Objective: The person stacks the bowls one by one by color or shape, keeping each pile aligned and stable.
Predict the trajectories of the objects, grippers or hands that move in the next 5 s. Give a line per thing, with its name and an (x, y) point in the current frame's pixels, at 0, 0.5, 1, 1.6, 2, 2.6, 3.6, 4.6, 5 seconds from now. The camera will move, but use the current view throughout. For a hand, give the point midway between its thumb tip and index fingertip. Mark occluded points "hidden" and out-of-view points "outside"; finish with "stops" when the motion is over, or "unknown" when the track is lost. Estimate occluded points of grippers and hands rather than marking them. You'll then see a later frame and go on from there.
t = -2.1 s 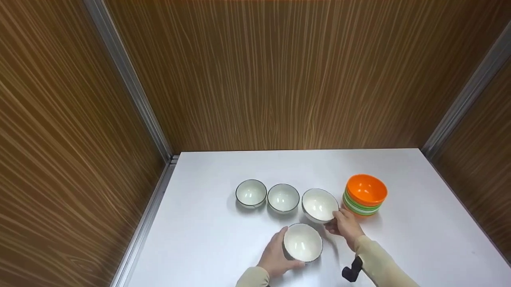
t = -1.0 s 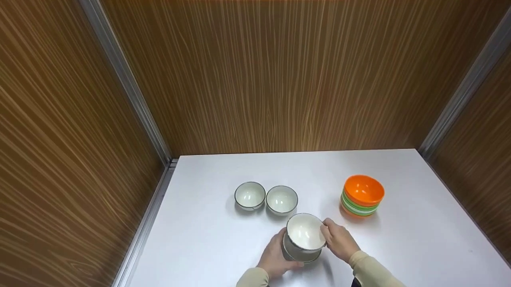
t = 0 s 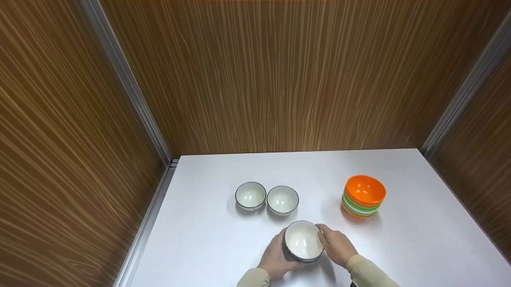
white ceramic bowl with dark rim: (304, 240) (303, 240) (303, 241) (303, 241) (304, 240) (304, 240) (308, 233) (315, 209) (316, 203)
white ceramic bowl with dark rim: (303, 255) (303, 255) (303, 256) (302, 256) (303, 254) (304, 255) (307, 247) (315, 221) (315, 216)
left hand: (301, 242) (300, 241) (300, 241) (300, 241) (296, 244) (295, 245) (298, 240) (309, 228) (311, 224)
right hand: (320, 227) (319, 228) (319, 227) (319, 227) (327, 228) (321, 245) (318, 237) (323, 215) (323, 211)

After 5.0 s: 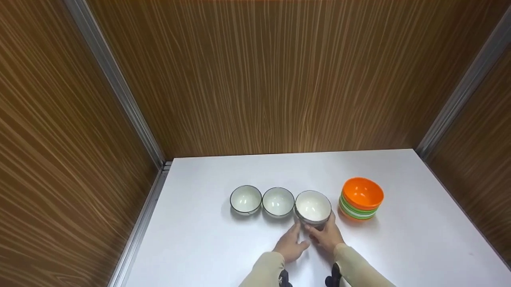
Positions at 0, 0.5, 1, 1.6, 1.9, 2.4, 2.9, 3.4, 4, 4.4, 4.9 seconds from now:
pale gray ceramic bowl with dark rim: (278, 203) (278, 203) (278, 203) (278, 203) (278, 203) (277, 202) (278, 203) (280, 216) (286, 235) (290, 242) (289, 244)
left hand: (308, 228) (309, 223) (308, 222) (291, 223) (273, 213) (273, 208) (274, 210) (275, 223) (276, 241) (281, 247) (284, 245)

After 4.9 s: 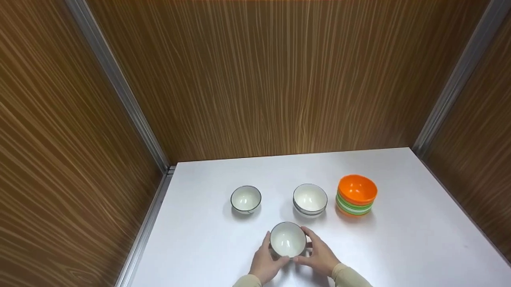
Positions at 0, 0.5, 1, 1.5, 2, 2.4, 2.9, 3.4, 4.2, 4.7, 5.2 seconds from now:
pale gray ceramic bowl with dark rim: (246, 200) (246, 200) (246, 200) (246, 200) (246, 199) (245, 199) (246, 200) (252, 204) (276, 214) (288, 231) (287, 236)
left hand: (283, 241) (282, 245) (280, 243) (244, 215) (236, 205) (242, 204) (244, 206) (247, 210) (266, 216) (277, 227) (284, 236)
right hand: (302, 239) (300, 242) (301, 241) (312, 235) (315, 239) (315, 239) (316, 237) (315, 234) (304, 223) (302, 231) (301, 236)

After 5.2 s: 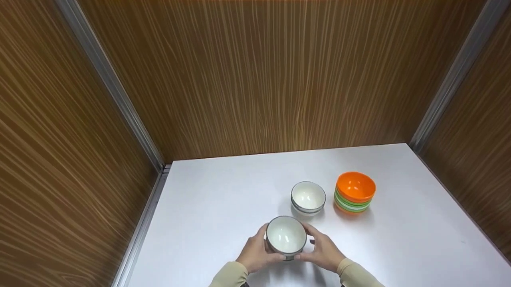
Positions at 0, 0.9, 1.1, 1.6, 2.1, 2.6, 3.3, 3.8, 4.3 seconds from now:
pale gray ceramic bowl with dark rim: (286, 257) (286, 257) (286, 257) (282, 250) (281, 249) (273, 241) (261, 214) (260, 203) hidden
pale gray ceramic bowl with dark rim: (286, 235) (285, 239) (284, 239) (285, 239) (285, 239) (277, 233) (262, 212) (261, 203) hidden
left hand: (283, 235) (282, 239) (282, 240) (280, 240) (281, 244) (275, 236) (262, 218) (261, 208) unknown
right hand: (300, 235) (299, 239) (299, 239) (300, 239) (301, 242) (293, 236) (279, 221) (276, 215) unknown

